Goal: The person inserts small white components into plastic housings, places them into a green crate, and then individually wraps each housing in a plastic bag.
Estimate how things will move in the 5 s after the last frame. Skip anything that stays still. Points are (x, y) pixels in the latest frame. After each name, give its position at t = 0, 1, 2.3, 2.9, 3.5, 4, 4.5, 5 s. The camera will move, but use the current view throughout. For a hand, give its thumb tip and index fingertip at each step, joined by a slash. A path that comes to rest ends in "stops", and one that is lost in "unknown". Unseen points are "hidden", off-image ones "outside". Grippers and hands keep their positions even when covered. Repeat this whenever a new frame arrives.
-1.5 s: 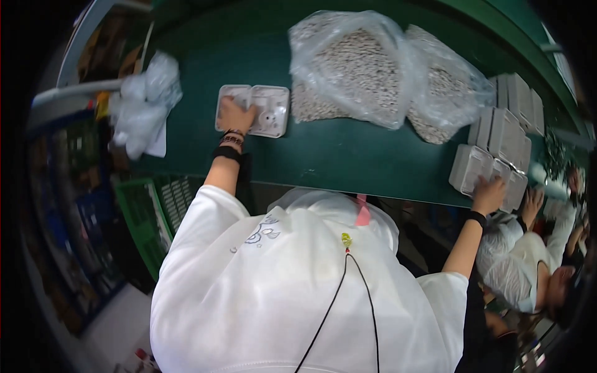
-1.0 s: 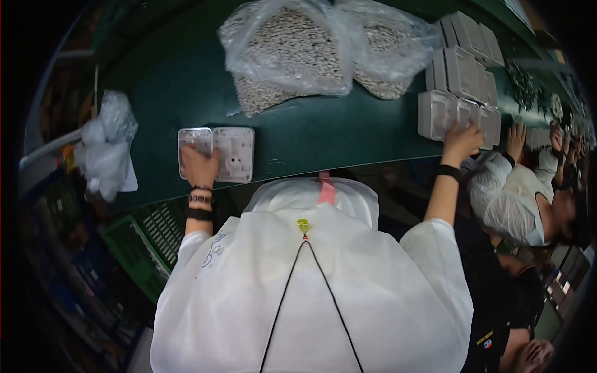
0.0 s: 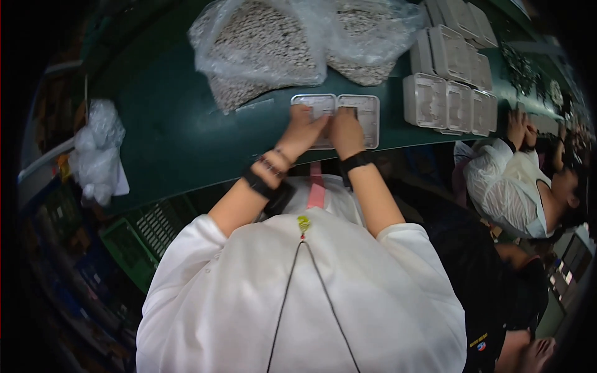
white plastic housing: (312, 119) (501, 86) hidden hidden hidden hidden hidden hidden
white plastic housing: (358, 121) (522, 96) hidden hidden hidden hidden hidden hidden
white plastic housing: hidden hidden hidden hidden (174, 319) (192, 297) (199, 291) (187, 281)
white plastic housing: hidden hidden hidden hidden (182, 294) (182, 294) (182, 294) (174, 282)
left hand: (318, 119)/(302, 109) (276, 121)/(277, 116) (403, 153)/(404, 149) (227, 216)/(229, 210) (180, 289)/(175, 286) (193, 292)/(193, 303) (194, 293)/(190, 296) (178, 276)/(175, 280)
right hand: (330, 118)/(336, 112) (514, 87)/(517, 91) (466, 105)/(473, 108) (399, 88)/(401, 72) (165, 261)/(163, 260) (145, 237)/(145, 237) (156, 251)/(156, 249) (152, 256)/(152, 254)

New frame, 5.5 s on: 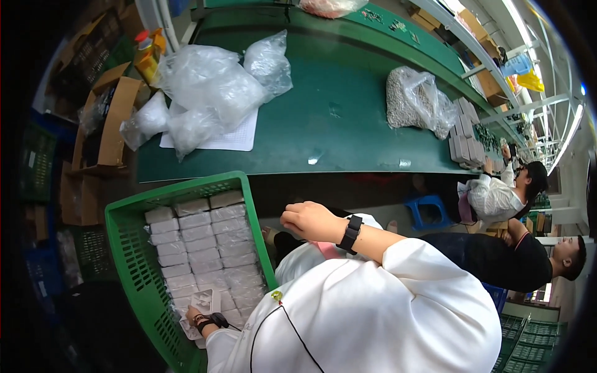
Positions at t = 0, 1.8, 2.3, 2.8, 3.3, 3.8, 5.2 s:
white plastic housing: (205, 305) (436, 137) (429, 151) (447, 139) hidden hidden hidden
white plastic housing: (187, 317) (418, 137) (419, 153) (432, 150) hidden hidden hidden
left hand: (196, 296)/(190, 302) (399, 130)/(395, 124) (404, 147)/(401, 144) (422, 144)/(417, 137) (254, 235)/(247, 232) (224, 212)/(214, 210) (243, 205)/(237, 201)
right hand: (288, 227)/(288, 225) (430, 151)/(426, 149) (429, 164)/(429, 163) (443, 161)/(443, 161) (345, 171)/(338, 170) (224, 176)/(221, 170) (227, 178)/(229, 173)

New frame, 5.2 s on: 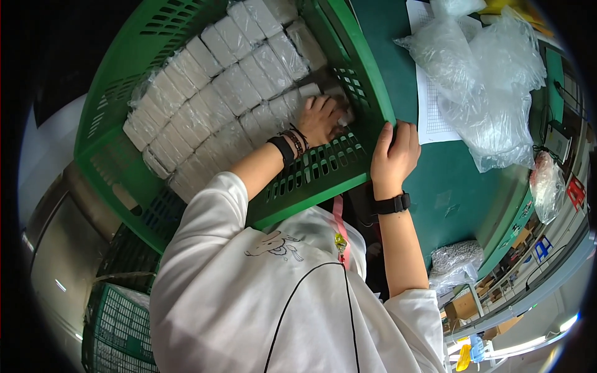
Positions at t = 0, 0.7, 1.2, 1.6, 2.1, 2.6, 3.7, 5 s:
white plastic housing: (315, 104) (321, 113) (325, 116) (324, 115) (324, 109) (328, 100) (326, 99) (321, 132)
clear plastic bags: (315, 104) (319, 114) (323, 116) (323, 116) (326, 111) (329, 100) (323, 90) (305, 128)
left hand: (338, 121)/(341, 113) (314, 100)/(311, 91) (323, 102)/(318, 97) (323, 109)/(323, 99) (337, 128)/(350, 114) (338, 115)/(335, 94) (342, 105)/(343, 97) (273, 78)/(282, 76)
right hand: (389, 124)/(394, 122) (390, 122)/(394, 121) (388, 121)/(393, 120) (388, 121)/(393, 119) (390, 125)/(395, 124) (389, 123)/(394, 122) (384, 121)/(392, 122) (364, 84)/(360, 94)

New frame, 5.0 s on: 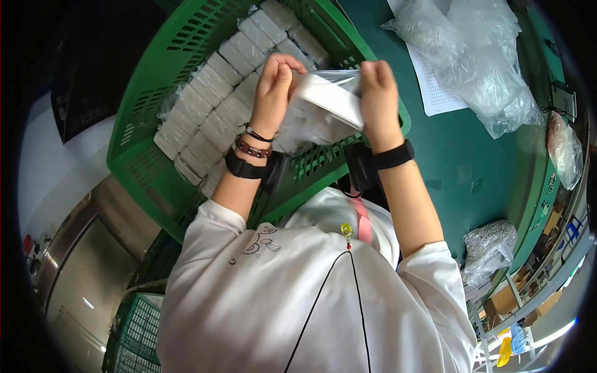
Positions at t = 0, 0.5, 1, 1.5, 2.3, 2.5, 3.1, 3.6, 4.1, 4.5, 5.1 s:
white plastic housing: (330, 103) (318, 92) (322, 107) hidden hidden hidden hidden hidden hidden hidden hidden
white plastic housing: hidden hidden hidden (324, 107) (354, 95) (333, 82) (339, 77) (320, 57) (300, 38) stops
clear plastic bags: (319, 110) (319, 103) (350, 72) (425, 149) (436, 176) (416, 159) (407, 132) (343, 56) (456, 155) (467, 202) (406, 195)
clear plastic bag: hidden hidden hidden (324, 109) (342, 97) (325, 92) (325, 80) (305, 22) (351, 126) (464, 197) (396, 189)
left hand: (286, 69)/(294, 69) (284, 70)/(307, 67) (322, 54)/(327, 57) (343, 116)/(344, 110) (333, 65)/(332, 64) (290, 50)/(293, 53) (350, 71)/(350, 59) (285, 70)/(286, 67) (323, 127)/(329, 119) (302, 95)/(303, 79) (313, 97)/(308, 86)
right hand: (361, 65)/(361, 75) (375, 45)/(372, 56) (376, 35)/(388, 41) (479, 194)/(478, 198) (460, 208)/(471, 203) (403, 176)/(427, 153) (339, 64)/(351, 62) outside (453, 198)/(457, 196) (501, 263)/(503, 267) (409, 232)/(412, 221)

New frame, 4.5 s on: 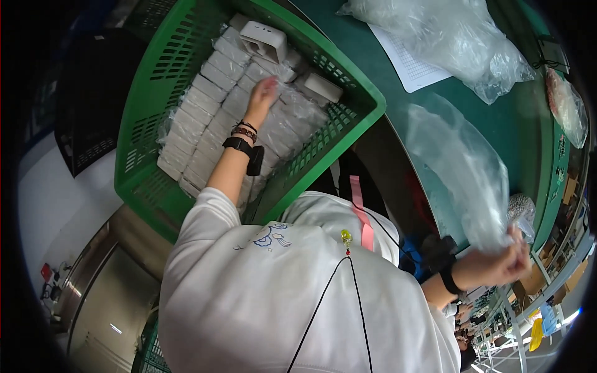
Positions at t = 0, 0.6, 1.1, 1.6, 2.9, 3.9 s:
clear plastic bags: (466, 173) (396, 176) (370, 188) (370, 190) (341, 199) (348, 191)
clear plastic bag: (462, 168) (384, 171) (346, 194) (350, 193) hidden hidden
left hand: (283, 97)/(282, 82) (298, 97)/(292, 87) (293, 99)/(282, 94) (292, 108)/(285, 96) (324, 180)/(319, 169) (268, 141)/(264, 127)
right hand: (515, 237)/(519, 241) (406, 216)/(407, 204) (372, 218)/(369, 209) (374, 223)/(373, 217) (342, 219)/(330, 199) (363, 207)/(360, 196)

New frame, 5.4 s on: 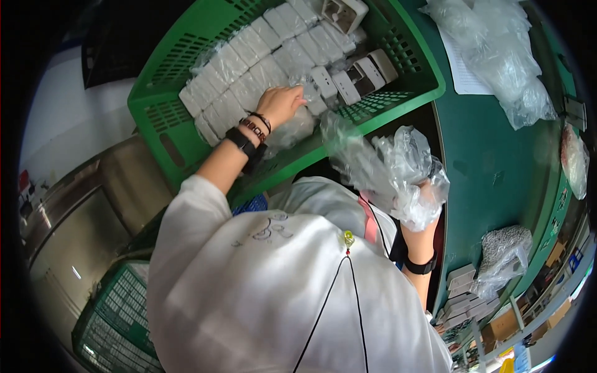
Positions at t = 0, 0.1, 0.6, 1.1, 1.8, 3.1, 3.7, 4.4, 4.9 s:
white plastic housing: hidden hidden hidden (300, 118) (304, 73) (331, 68) (355, 67) stops
clear plastic bags: (392, 173) (398, 174) (391, 172) (405, 165) (363, 168) (406, 144) (427, 181) (378, 188) (370, 202)
clear plastic bag: hidden hidden hidden (294, 122) (292, 78) (339, 64) (458, 127) hidden hidden
clear plastic bag: hidden hidden hidden hidden hidden hidden hidden (293, 102) (323, 129)
left hand: (305, 100)/(298, 100) (305, 91)/(299, 90) (348, 125)/(347, 113) (295, 109)/(291, 108) (238, 48)/(263, 55) (307, 43)/(318, 51) (416, 158)/(421, 150) (279, 102)/(282, 98) (299, 134)/(305, 127)
right hand: (400, 203)/(406, 190) (404, 195)/(414, 182) (385, 199)/(391, 179) (423, 190)/(435, 177) (363, 150)/(385, 114) (420, 138)/(425, 130) (415, 179)/(427, 164) (381, 201)/(381, 189) (360, 213)/(365, 205)

